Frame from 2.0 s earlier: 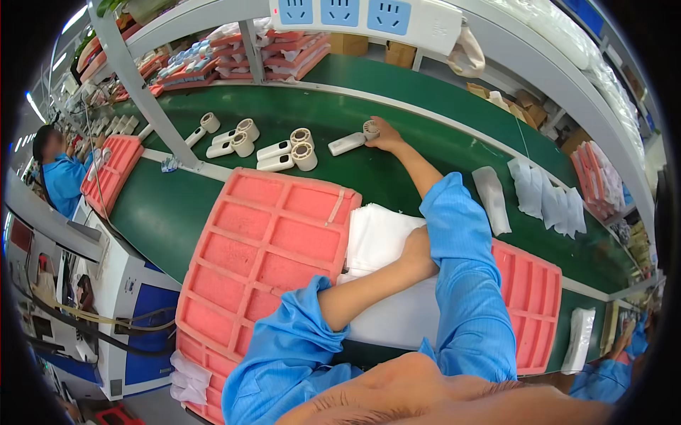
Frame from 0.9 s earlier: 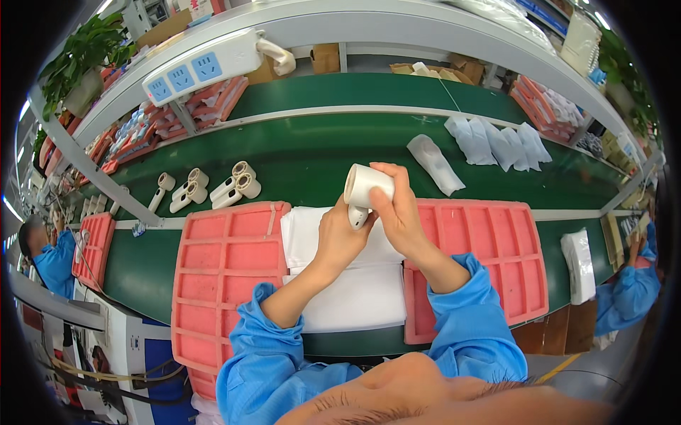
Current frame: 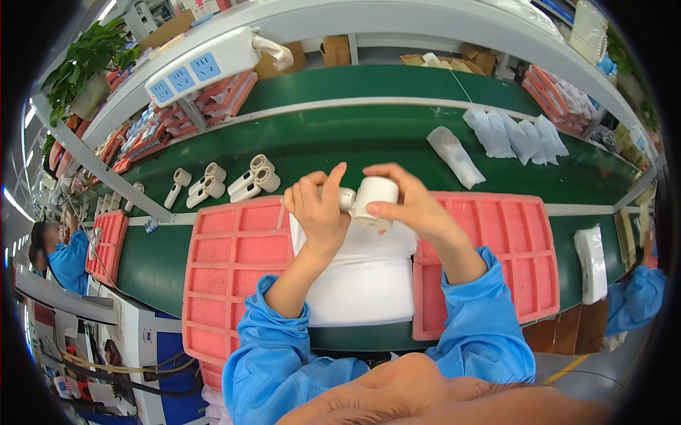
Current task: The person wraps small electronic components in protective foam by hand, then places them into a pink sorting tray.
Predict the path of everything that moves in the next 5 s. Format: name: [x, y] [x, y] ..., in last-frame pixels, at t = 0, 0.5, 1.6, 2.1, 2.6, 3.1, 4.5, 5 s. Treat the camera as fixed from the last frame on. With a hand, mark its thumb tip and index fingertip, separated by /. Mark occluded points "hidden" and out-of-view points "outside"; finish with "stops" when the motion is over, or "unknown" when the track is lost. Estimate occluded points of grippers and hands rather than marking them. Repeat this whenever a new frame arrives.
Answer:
white handheld fan: [364, 201] [406, 157] [362, 192] [359, 196] [355, 173] [347, 199] hidden [464, 161]
white handheld fan: [256, 187] [256, 187] [256, 187] [256, 187] [256, 187] hidden [375, 156] [392, 199]
white foam sleeve: hidden hidden [333, 173] [355, 192] [345, 173] [339, 198] hidden [460, 160]
left hand: [334, 187]/[335, 165] [397, 230]/[388, 224] [358, 204]/[350, 190] [375, 208]/[369, 174] [356, 201]/[330, 171] [313, 170]/[306, 167] [377, 204]/[373, 203] [357, 188]/[356, 192]
right hand: [370, 216]/[366, 174] [415, 180]/[420, 125] [371, 211]/[358, 169] [364, 213]/[381, 156] [378, 193]/[383, 165] [372, 221]/[368, 214] [420, 164]/[433, 128] [424, 212]/[424, 167]

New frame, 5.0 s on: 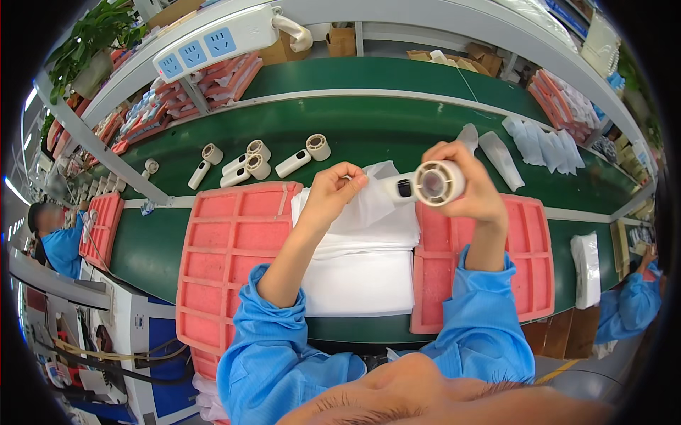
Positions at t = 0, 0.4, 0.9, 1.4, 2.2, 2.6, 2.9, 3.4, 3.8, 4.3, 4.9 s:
white handheld fan: [420, 186] [370, 188] [383, 175] [367, 168] [425, 143] [450, 150] stops
white handheld fan: [303, 157] [303, 157] [303, 157] [303, 157] [303, 157] [303, 157] [338, 147] [432, 177] [380, 189] [365, 180] [389, 171]
white foam sleeve: [364, 199] [351, 163] [382, 169] [365, 167] [425, 143] [450, 150] stops
white foam sleeve: hidden hidden hidden hidden hidden hidden hidden [366, 210] [338, 157] [325, 143] [382, 160]
left hand: [364, 178]/[363, 182] [339, 169]/[337, 160] [381, 201]/[384, 168] [358, 188]/[334, 151] [398, 209]/[390, 196] [399, 213]/[391, 206] [393, 208]/[386, 207] [376, 187]/[373, 189] [354, 167]/[353, 163] [344, 163]/[340, 161] [389, 209]/[392, 181]
right hand: [431, 205]/[434, 161] [370, 209]/[369, 157] [379, 189]/[400, 145] [374, 204]/[375, 167] [430, 162]/[443, 150] [363, 151]/[370, 128] [352, 153]/[361, 129] [464, 189]/[473, 151] [395, 206]/[396, 170] [377, 202]/[386, 161] [387, 183]/[412, 135]

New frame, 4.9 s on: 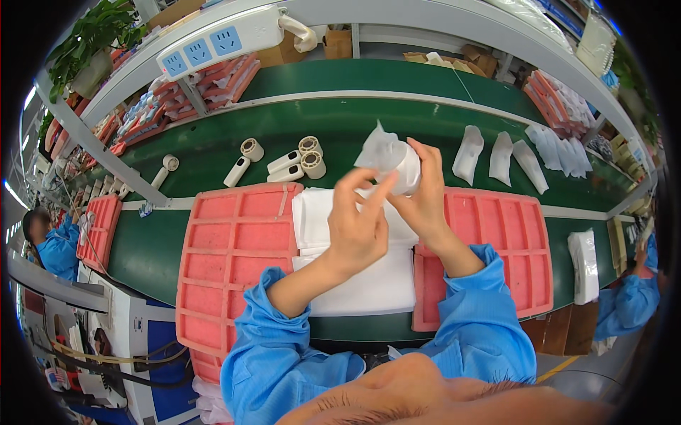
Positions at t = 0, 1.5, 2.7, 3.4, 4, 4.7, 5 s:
white handheld fan: [396, 168] [426, 144] [473, 156] stops
white handheld fan: [298, 169] [298, 169] [401, 178] [411, 179] [409, 179] [398, 165] [394, 167]
white foam sleeve: [387, 157] [426, 141] [473, 156] stops
white foam sleeve: hidden hidden [374, 185] [368, 172] [388, 170] [394, 163] [384, 168]
left hand: [392, 208]/[395, 180] [396, 213]/[391, 204] [362, 174]/[361, 177] [350, 171]/[351, 173] [394, 220]/[397, 202] [371, 187]/[354, 159] [377, 191]/[366, 175]
right hand: [389, 183]/[413, 134] [416, 163]/[424, 144] [406, 205]/[411, 161] [396, 201]/[404, 159] [383, 200]/[392, 156] [370, 207]/[380, 173] [379, 196]/[387, 176]

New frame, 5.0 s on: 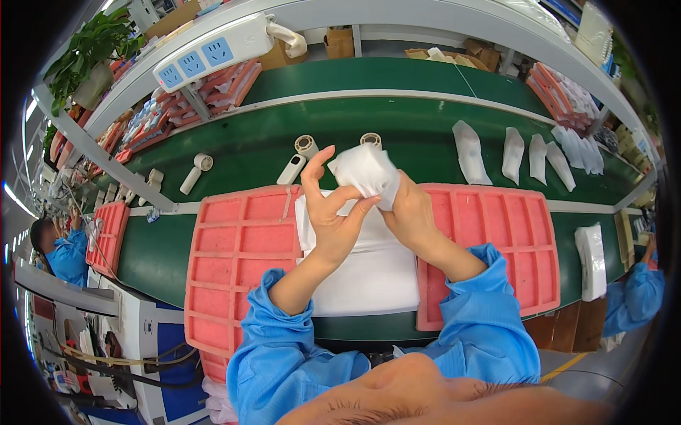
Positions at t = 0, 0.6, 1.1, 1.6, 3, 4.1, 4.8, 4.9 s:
white handheld fan: [368, 173] [431, 147] [483, 156] stops
white handheld fan: [368, 142] [368, 142] [371, 154] [415, 165] [377, 191] [382, 174] [428, 127] [440, 141]
white foam sleeve: [367, 172] [431, 145] [483, 156] stops
white foam sleeve: hidden hidden hidden [362, 195] [381, 187] [382, 172] [428, 127] [440, 141]
left hand: [374, 191]/[362, 176] [397, 211]/[390, 201] [398, 210]/[393, 207] [369, 182]/[368, 184] [374, 226]/[366, 190] [355, 184]/[347, 183] [370, 180]/[359, 171] [392, 200]/[382, 189]
right hand: [378, 196]/[386, 176] [425, 165]/[439, 149] [381, 155]/[392, 135] [445, 168]/[457, 135] [375, 222]/[373, 183] [373, 208]/[376, 186] [423, 159]/[433, 142] [437, 162]/[449, 147]

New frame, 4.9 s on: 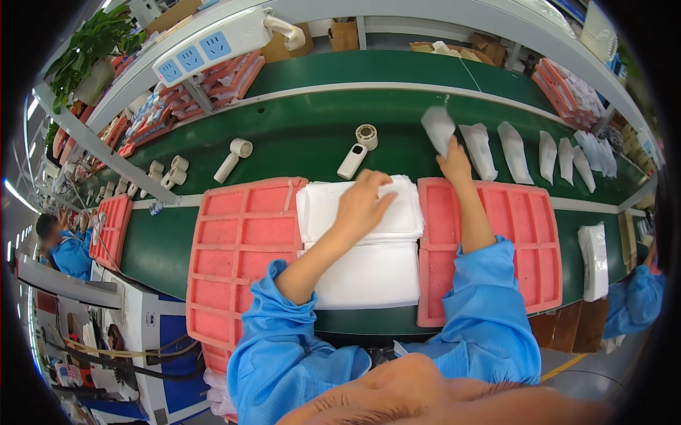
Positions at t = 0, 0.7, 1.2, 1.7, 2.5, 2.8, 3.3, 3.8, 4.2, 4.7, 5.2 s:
white handheld fan: [439, 132] [498, 153] stops
white handheld fan: [359, 150] [362, 157] [429, 150] [371, 162] [372, 169] [363, 180] [370, 158] [362, 168] [444, 130] [475, 138] [475, 138]
white handheld fan: [233, 158] [233, 158] [233, 158] [233, 158] [233, 158] [233, 158] [233, 158] [233, 158] [269, 152] [400, 146] [450, 141]
white foam sleeve: [439, 132] [498, 153] stops
white foam sleeve: hidden hidden [368, 191] [325, 155] [362, 161] [363, 178] [370, 157] [357, 167] [444, 130] [475, 138] [475, 138]
left hand: [392, 192]/[383, 181] [395, 201]/[390, 202] [376, 180]/[373, 183] [337, 156]/[342, 155] [383, 203]/[392, 189] [378, 195]/[369, 162] [365, 184]/[343, 164] [322, 155]/[317, 155] [270, 165]/[256, 162] [360, 159]/[354, 145] [400, 208]/[393, 204]
right hand: [439, 153]/[452, 138] [375, 153]/[370, 131] [455, 162]/[467, 120] [388, 185]/[393, 147] [378, 185]/[381, 143] [369, 206]/[380, 157] [385, 188]/[386, 158] [388, 188]/[382, 172] [431, 156]/[441, 135] [401, 151]/[398, 132] [425, 155]/[436, 116]

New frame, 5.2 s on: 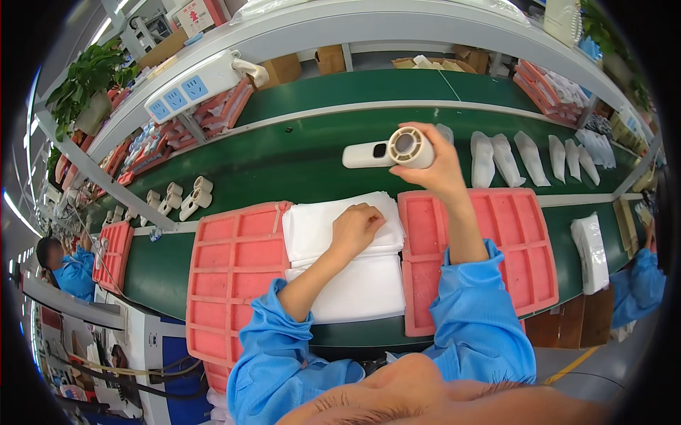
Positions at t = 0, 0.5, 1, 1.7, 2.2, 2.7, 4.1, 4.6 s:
white handheld fan: [388, 152] [368, 175] [348, 191] [336, 178] [337, 175] [407, 144] [410, 137] [410, 137]
white handheld fan: [196, 204] [196, 204] [196, 204] [196, 204] [196, 204] [213, 198] [410, 152] [402, 162]
white foam sleeve: hidden [349, 197] [341, 180] [343, 173] [339, 175] [409, 144] [410, 137] [410, 137]
left hand: [382, 223]/[375, 219] [335, 186]/[338, 189] [352, 215]/[356, 206] [330, 204]/[310, 174] [315, 184]/[306, 180] [234, 189]/[214, 183] [374, 215]/[368, 215] [374, 210]/[370, 211]
right hand: [395, 169]/[402, 130] [381, 202]/[380, 154] [354, 204]/[347, 165] [356, 220]/[346, 188] [359, 215]/[355, 194] [418, 173]/[419, 149] [433, 168]/[429, 136] [436, 177]/[429, 142]

